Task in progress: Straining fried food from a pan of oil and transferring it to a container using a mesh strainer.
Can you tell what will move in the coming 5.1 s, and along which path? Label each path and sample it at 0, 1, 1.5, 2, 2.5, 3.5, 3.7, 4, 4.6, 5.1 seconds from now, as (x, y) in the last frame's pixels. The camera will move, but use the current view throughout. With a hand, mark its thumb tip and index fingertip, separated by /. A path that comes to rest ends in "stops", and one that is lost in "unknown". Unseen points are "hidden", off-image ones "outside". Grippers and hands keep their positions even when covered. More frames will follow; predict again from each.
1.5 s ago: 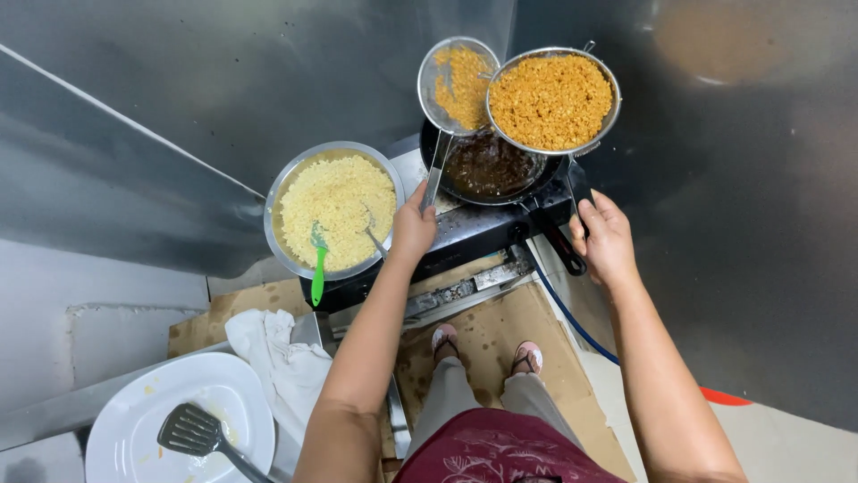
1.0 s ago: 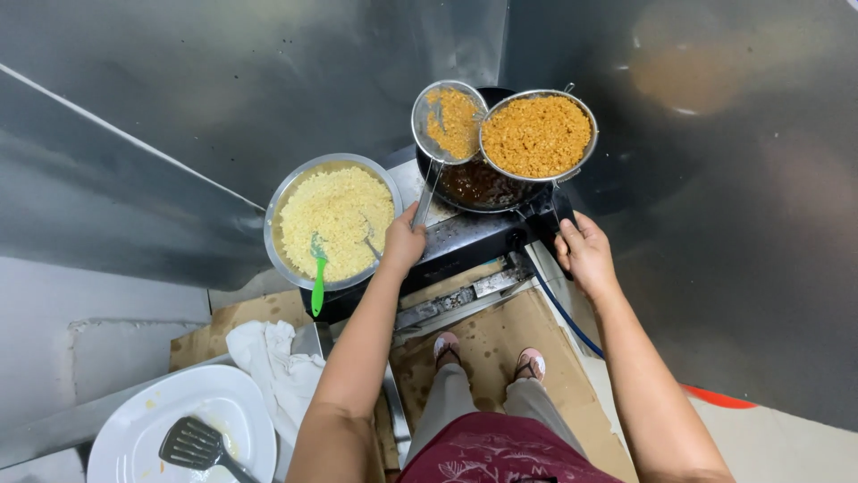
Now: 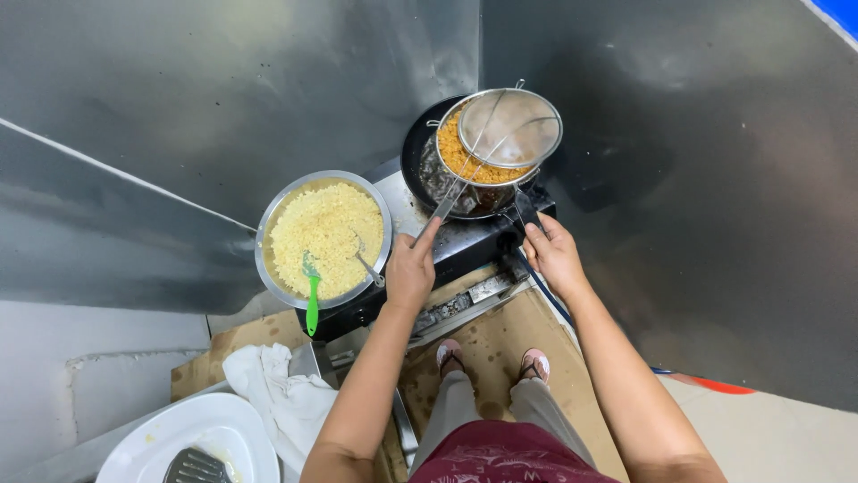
flat metal mesh skimmer: (505, 133) (486, 73) (408, 112) (447, 117) (487, 133) (447, 132) (440, 108) (459, 116) (489, 159) (455, 167)
black-handled mesh strainer with fried food: (483, 150) (493, 127) (509, 76) (525, 63) (532, 71) (519, 76) (525, 73) (529, 73) (522, 84) (517, 91)
left hand: (427, 247)/(439, 220) (411, 217)/(414, 188) (399, 221)/(394, 198) (417, 194)/(419, 175) (436, 204)/(445, 179) (396, 195)/(410, 172) (405, 183)/(408, 160) (416, 178)/(422, 159) (413, 203)/(435, 184) (354, 190)/(387, 178)
right hand: (529, 224)/(523, 210) (532, 204)/(526, 189) (558, 169)/(551, 155) (580, 162)/(569, 147) (588, 170)/(577, 156) (574, 172)/(563, 159) (579, 170)/(568, 157) (583, 166)/(571, 154) (575, 175)/(565, 162) (567, 177)/(556, 166)

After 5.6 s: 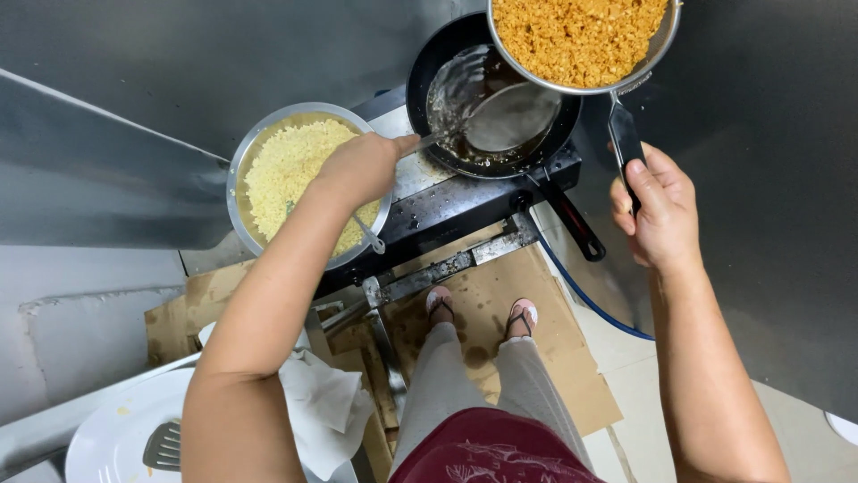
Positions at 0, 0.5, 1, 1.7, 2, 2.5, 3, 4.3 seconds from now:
flat metal mesh skimmer: (507, 119) (520, 116) (508, 133) (455, 41) (451, 90) (511, 123) (509, 89) (523, 118)
black-handled mesh strainer with fried food: (583, 35) (586, 32) (580, 33) (583, 31) (584, 36) (596, 37) (594, 31) (602, 38)
left hand: (382, 173)/(416, 147) (418, 187)/(439, 159) (395, 199)/(419, 168) (352, 84)/(393, 47) (351, 100)/(364, 107) (432, 176)/(436, 163) (436, 162)/(443, 138) (446, 186)/(450, 172)
right hand: (631, 158)/(614, 143) (634, 155)/(617, 140) (628, 158)/(612, 144) (630, 168)/(619, 176) (633, 171)/(620, 181) (645, 178)/(629, 157) (639, 167)/(622, 150) (646, 182)/(633, 158)

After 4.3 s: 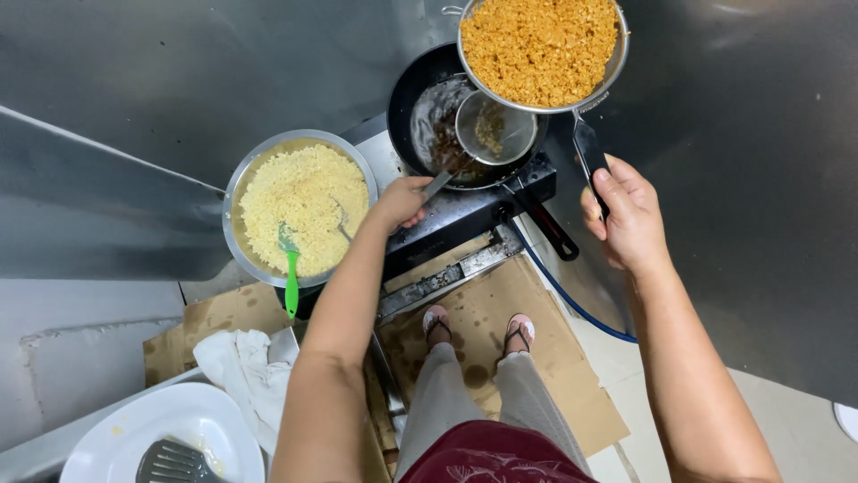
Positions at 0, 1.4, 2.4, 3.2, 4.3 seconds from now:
flat metal mesh skimmer: (493, 130) (461, 100) (419, 68) (484, 140) (414, 72)
black-handled mesh strainer with fried food: (543, 48) (536, 44) (524, 53) (529, 50) (536, 39)
left hand: (427, 196)/(430, 183) (437, 180)/(439, 158) (355, 139)/(368, 112) (404, 189)/(411, 175) (370, 160)/(372, 136)
right hand: (597, 171)/(585, 151) (597, 167)/(582, 151) (585, 172)/(569, 158) (591, 168)/(573, 154) (605, 146)/(585, 133)

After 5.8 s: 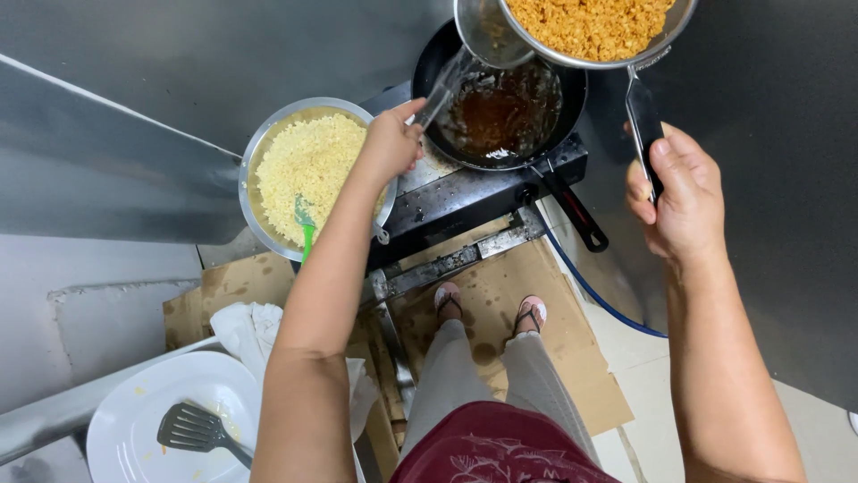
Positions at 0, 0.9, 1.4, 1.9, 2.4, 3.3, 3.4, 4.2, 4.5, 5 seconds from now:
flat metal mesh skimmer: (487, 35) (470, 114) (528, 99) (532, 85) (523, 96) (445, 36) (444, 36) (519, 84) (498, 69) (461, 87)
black-handled mesh strainer with fried food: (595, 24) (589, 24) (595, 26) (608, 28) (606, 27) (602, 29) (601, 30) (600, 30) (595, 35) (563, 74)
left hand: (419, 127)/(422, 99) (348, 149)/(396, 128) (440, 165)/(454, 144) (454, 162)/(461, 138) (455, 172)/(461, 150) (374, 144)/(391, 100) (372, 143)/(390, 99) (464, 158)/(469, 144) (442, 174)/(444, 160) (416, 202)/(415, 188)
right hand: (657, 139)/(630, 130) (649, 143)/(624, 138) (659, 151)/(633, 141) (671, 156)/(642, 144) (670, 157)/(642, 145) (664, 152)/(635, 142) (663, 153)/(634, 145) (668, 164)/(639, 148) (649, 166)/(628, 153) (596, 189)/(589, 170)

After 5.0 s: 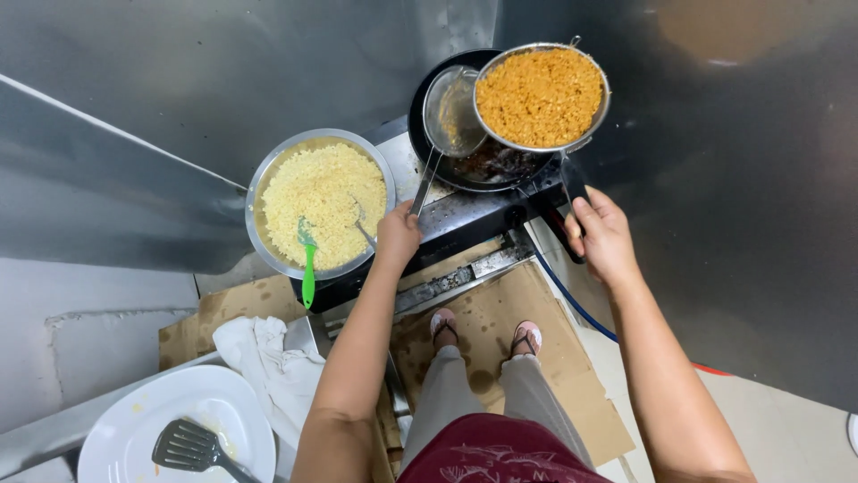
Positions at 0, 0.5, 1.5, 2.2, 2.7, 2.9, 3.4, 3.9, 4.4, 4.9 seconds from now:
flat metal mesh skimmer: (453, 114) (495, 50) (522, 89) (470, 16) (425, 33) (423, 55) (198, 279) (128, 479) stops
black-handled mesh strainer with fried food: (542, 99) (528, 119) (500, 116) (506, 98) (500, 110) (499, 120) (473, 138) (396, 259) (302, 406) outside
left hand: (413, 217)/(412, 206) (417, 206)/(421, 180) (429, 215)/(442, 186) (402, 203)/(403, 169) (412, 216)/(404, 189) (431, 226)/(425, 199) (343, 401)/(313, 379) outside outside outside
right hand: (576, 198)/(569, 183) (556, 212)/(550, 197) (544, 197)/(537, 181) (535, 200)/(530, 183) (529, 196)/(528, 183) (531, 199)/(540, 215) (536, 169)/(555, 183) unknown

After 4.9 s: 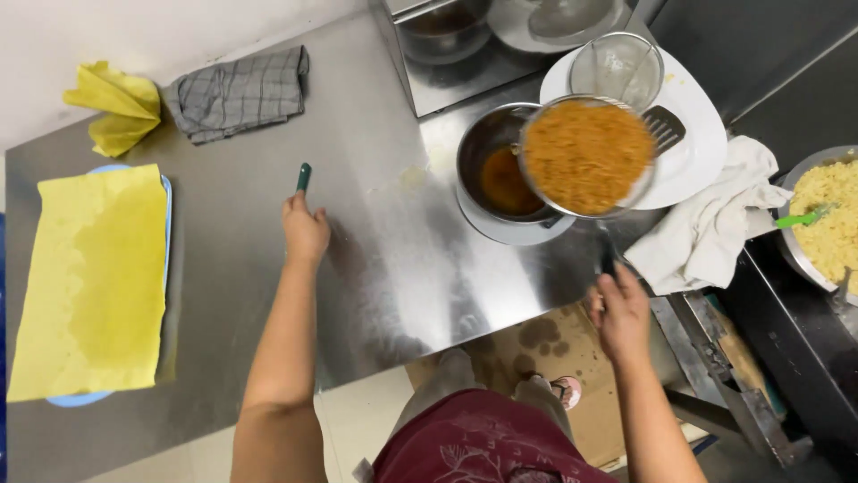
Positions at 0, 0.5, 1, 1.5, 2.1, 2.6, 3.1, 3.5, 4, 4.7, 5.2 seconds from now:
black-handled mesh strainer with fried food: (587, 157) (521, 160) stops
green-handled metal utensil: (302, 188) (300, 173) (346, 112) (478, 157) (500, 173) (494, 155) (481, 153) (484, 158) (488, 147) (487, 193) (489, 187)
left hand: (320, 209)/(301, 191) (302, 176)/(292, 169) (328, 102)/(321, 104) (454, 154)/(453, 150) (473, 182)/(487, 173) (471, 157)/(482, 155) (466, 158)/(474, 150) (472, 163)/(478, 157) (455, 153)/(471, 149) (468, 202)/(472, 206) (472, 195)/(476, 200)
right hand: (607, 279)/(607, 260) (545, 260)/(539, 244) (542, 259)/(534, 252) (540, 260)/(532, 251) stops

